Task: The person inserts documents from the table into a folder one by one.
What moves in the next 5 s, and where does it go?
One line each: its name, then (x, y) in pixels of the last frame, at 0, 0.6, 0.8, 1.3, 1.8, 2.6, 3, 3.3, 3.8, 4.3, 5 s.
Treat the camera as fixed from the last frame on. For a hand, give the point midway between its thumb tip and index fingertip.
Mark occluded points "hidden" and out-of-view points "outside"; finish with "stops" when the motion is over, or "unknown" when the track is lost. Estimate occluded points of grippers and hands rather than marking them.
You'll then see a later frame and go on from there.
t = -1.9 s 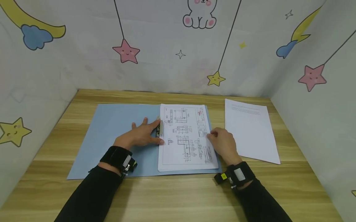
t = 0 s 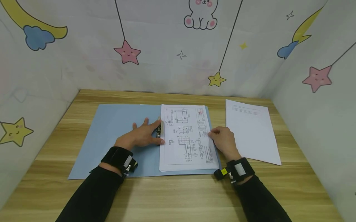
mostly blank sheet with short paragraph: (251, 130) (251, 130) (251, 130) (251, 130) (251, 131) (251, 130) (254, 128) (257, 114) (217, 121) (191, 132) (188, 136)
right hand: (206, 132) (224, 133) (237, 136) (263, 143) (266, 145) (270, 144) (276, 135) (282, 127) (242, 132) (216, 136) (210, 139)

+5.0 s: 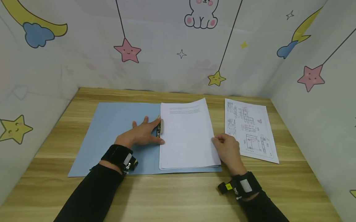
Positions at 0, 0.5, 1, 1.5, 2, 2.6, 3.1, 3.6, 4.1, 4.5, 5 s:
right hand: (209, 138) (207, 140) (210, 137) (207, 137) (215, 134) (237, 136) (250, 139) (263, 145) (256, 139) (257, 138) (262, 132)

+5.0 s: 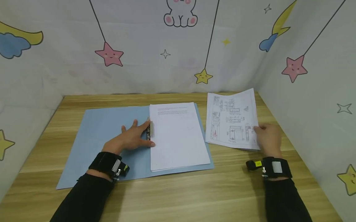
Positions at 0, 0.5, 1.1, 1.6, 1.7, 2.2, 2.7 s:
technical drawing sheet with red stamp: (232, 120) (218, 118) (181, 129) (177, 132) stops
right hand: (252, 126) (239, 127) (204, 135) (199, 136) stops

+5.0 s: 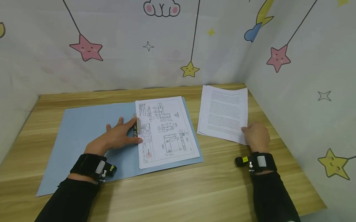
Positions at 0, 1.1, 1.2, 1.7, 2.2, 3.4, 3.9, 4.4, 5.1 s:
full page of printed text: (226, 113) (225, 107) (221, 107) (192, 116) (171, 125) (166, 131) stops
right hand: (241, 130) (243, 119) (240, 120) (214, 126) (195, 131) (189, 134) (190, 134) (190, 133) (204, 127)

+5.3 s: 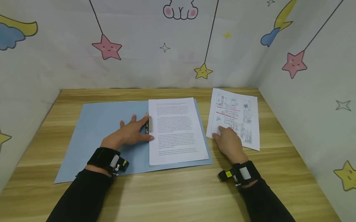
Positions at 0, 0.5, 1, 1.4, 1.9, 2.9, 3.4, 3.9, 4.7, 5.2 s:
drawing sheet with two red lines: (235, 118) (235, 117) (234, 116) (234, 116) (234, 115) (190, 121) (180, 129) (177, 130) stops
right hand: (213, 130) (228, 130) (247, 136) (248, 134) (250, 127) (211, 134) (203, 138) (200, 137) stops

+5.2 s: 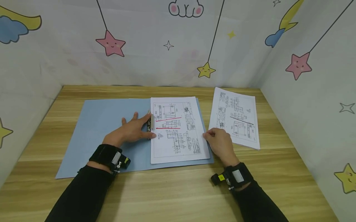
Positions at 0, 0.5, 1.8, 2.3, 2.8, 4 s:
drawing sheet with black line: (235, 117) (235, 117) (232, 120) (231, 120) (231, 119) (203, 118)
right hand: (201, 135) (205, 131) (247, 138) (250, 136) (251, 131) (228, 129)

